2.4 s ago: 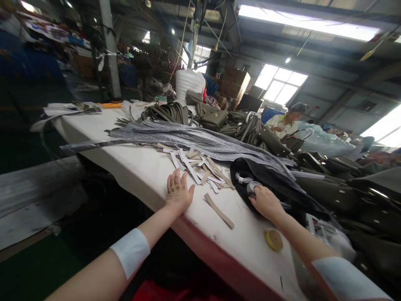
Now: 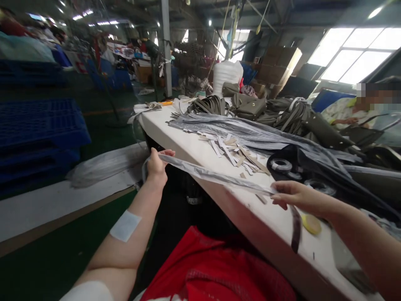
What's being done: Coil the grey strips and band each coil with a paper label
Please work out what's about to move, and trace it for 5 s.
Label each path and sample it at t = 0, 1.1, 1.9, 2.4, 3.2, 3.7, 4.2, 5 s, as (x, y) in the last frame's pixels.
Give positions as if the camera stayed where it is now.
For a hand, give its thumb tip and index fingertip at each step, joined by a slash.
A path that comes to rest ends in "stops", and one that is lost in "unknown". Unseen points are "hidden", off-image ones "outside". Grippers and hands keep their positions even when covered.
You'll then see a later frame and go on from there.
grey plastic-wrapped strip: (216, 177) (220, 225) (223, 233) (214, 223) (231, 208) (217, 216) (212, 207) (214, 201)
left hand: (158, 146)/(174, 154) (214, 228)/(216, 239) (219, 238)/(218, 251) (220, 222)/(223, 241) (230, 210)/(229, 233) (216, 220)/(220, 206) (204, 192)/(225, 205) (210, 184)/(222, 194)
right hand: (268, 199)/(273, 202) (230, 212)/(229, 206) (232, 218)/(231, 209) (225, 223)/(224, 210) (244, 209)/(239, 193) (229, 245)/(225, 263) (203, 246)/(202, 256) (210, 233)/(208, 242)

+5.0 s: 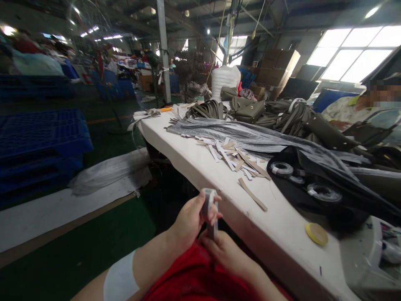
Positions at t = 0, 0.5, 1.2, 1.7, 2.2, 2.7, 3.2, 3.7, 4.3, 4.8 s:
grey plastic-wrapped strip: (210, 209) (213, 218) (221, 219) (213, 216) (218, 204) (225, 217) (217, 280) (217, 286) stops
left hand: (202, 192)/(216, 202) (211, 204)/(213, 234) (218, 215)/(213, 237) (212, 203)/(216, 219) (218, 198)/(225, 199) (228, 234)/(223, 215) (229, 253)/(228, 264) (232, 261)/(232, 277) (230, 261)/(231, 274) (227, 261)/(230, 275)
right hand: (204, 244)/(202, 254) (228, 223)/(224, 205) (233, 221)/(229, 221) (226, 217)/(223, 225) (222, 216)/(221, 243) (233, 222)/(225, 230) (222, 274)/(221, 272) (254, 197)/(252, 197) (253, 195)/(254, 198) (267, 193)/(265, 192)

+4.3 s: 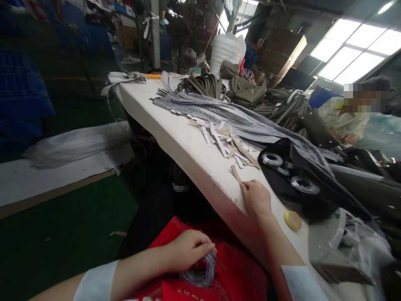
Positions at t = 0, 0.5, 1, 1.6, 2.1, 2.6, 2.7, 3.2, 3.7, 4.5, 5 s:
grey plastic-wrapped strip: (200, 268) (197, 268) (197, 274) (197, 277) (199, 274) (195, 271) (196, 274) (197, 274) (198, 272) (204, 249) (219, 241)
white paper label: hidden (252, 175) (241, 267) (222, 287) (216, 281) (213, 259) (211, 262) (212, 251) (210, 251) (215, 238) (221, 242)
left hand: (215, 247)/(214, 257) (212, 248)/(213, 259) (214, 246)/(215, 257) (213, 259)/(214, 260) (213, 246)/(213, 256) (208, 244)/(209, 254) (211, 247)/(209, 258) (212, 255)/(208, 260) (209, 250)/(204, 254) (219, 233)/(214, 230) (228, 234)/(222, 226)
right hand: (243, 184)/(242, 186) (256, 183)/(254, 182) (241, 263)/(239, 260) (224, 293)/(223, 296) (224, 283)/(237, 298) (217, 259)/(220, 265) (219, 255)/(221, 262) (207, 243)/(208, 254) (213, 250)/(209, 256) (218, 260)/(211, 237) (373, 266)/(360, 266)

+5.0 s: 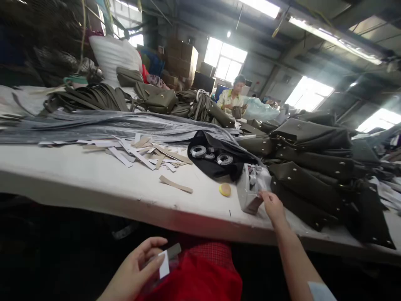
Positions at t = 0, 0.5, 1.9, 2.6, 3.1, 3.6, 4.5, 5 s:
grey plastic-wrapped strip: (160, 266) (174, 261) (146, 248) (193, 179) (203, 154) hidden hidden (209, 153)
white paper label: (164, 264) (175, 261) (154, 246) (192, 177) hidden hidden hidden (207, 154)
left hand: (164, 252)/(164, 246) (174, 251)/(174, 244) (155, 244)/(159, 240) (153, 241)/(158, 230) (143, 231)/(146, 227) (147, 175)/(139, 168) (147, 176)/(143, 174) unknown
right hand: (261, 191)/(259, 195) (261, 206)/(262, 209) (154, 252)/(157, 259) (193, 191)/(194, 189) (197, 160)/(198, 160) (179, 144)/(180, 144) (183, 138)/(186, 136) (35, 194)/(54, 189)

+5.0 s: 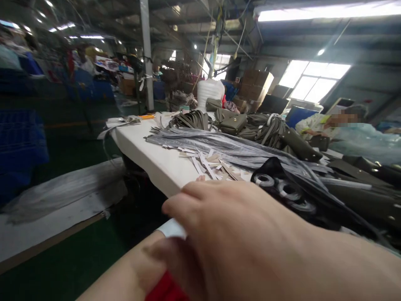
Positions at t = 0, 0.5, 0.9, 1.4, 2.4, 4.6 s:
grey plastic-wrapped strip: hidden hidden hidden (243, 144) (196, 198) (195, 299)

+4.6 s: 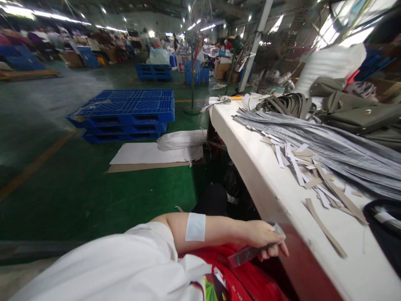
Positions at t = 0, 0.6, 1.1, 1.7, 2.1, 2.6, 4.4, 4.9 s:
grey plastic-wrapped strip: (257, 247) (257, 248) (255, 248) (244, 250) (244, 255) (257, 264) (277, 233) (295, 251)
left hand: (285, 237)/(285, 259) (281, 240)/(284, 260) (280, 238)/(283, 259) (275, 263)/(264, 279) (273, 263)/(258, 280) (255, 260)/(243, 273) (280, 204)/(294, 194) unknown

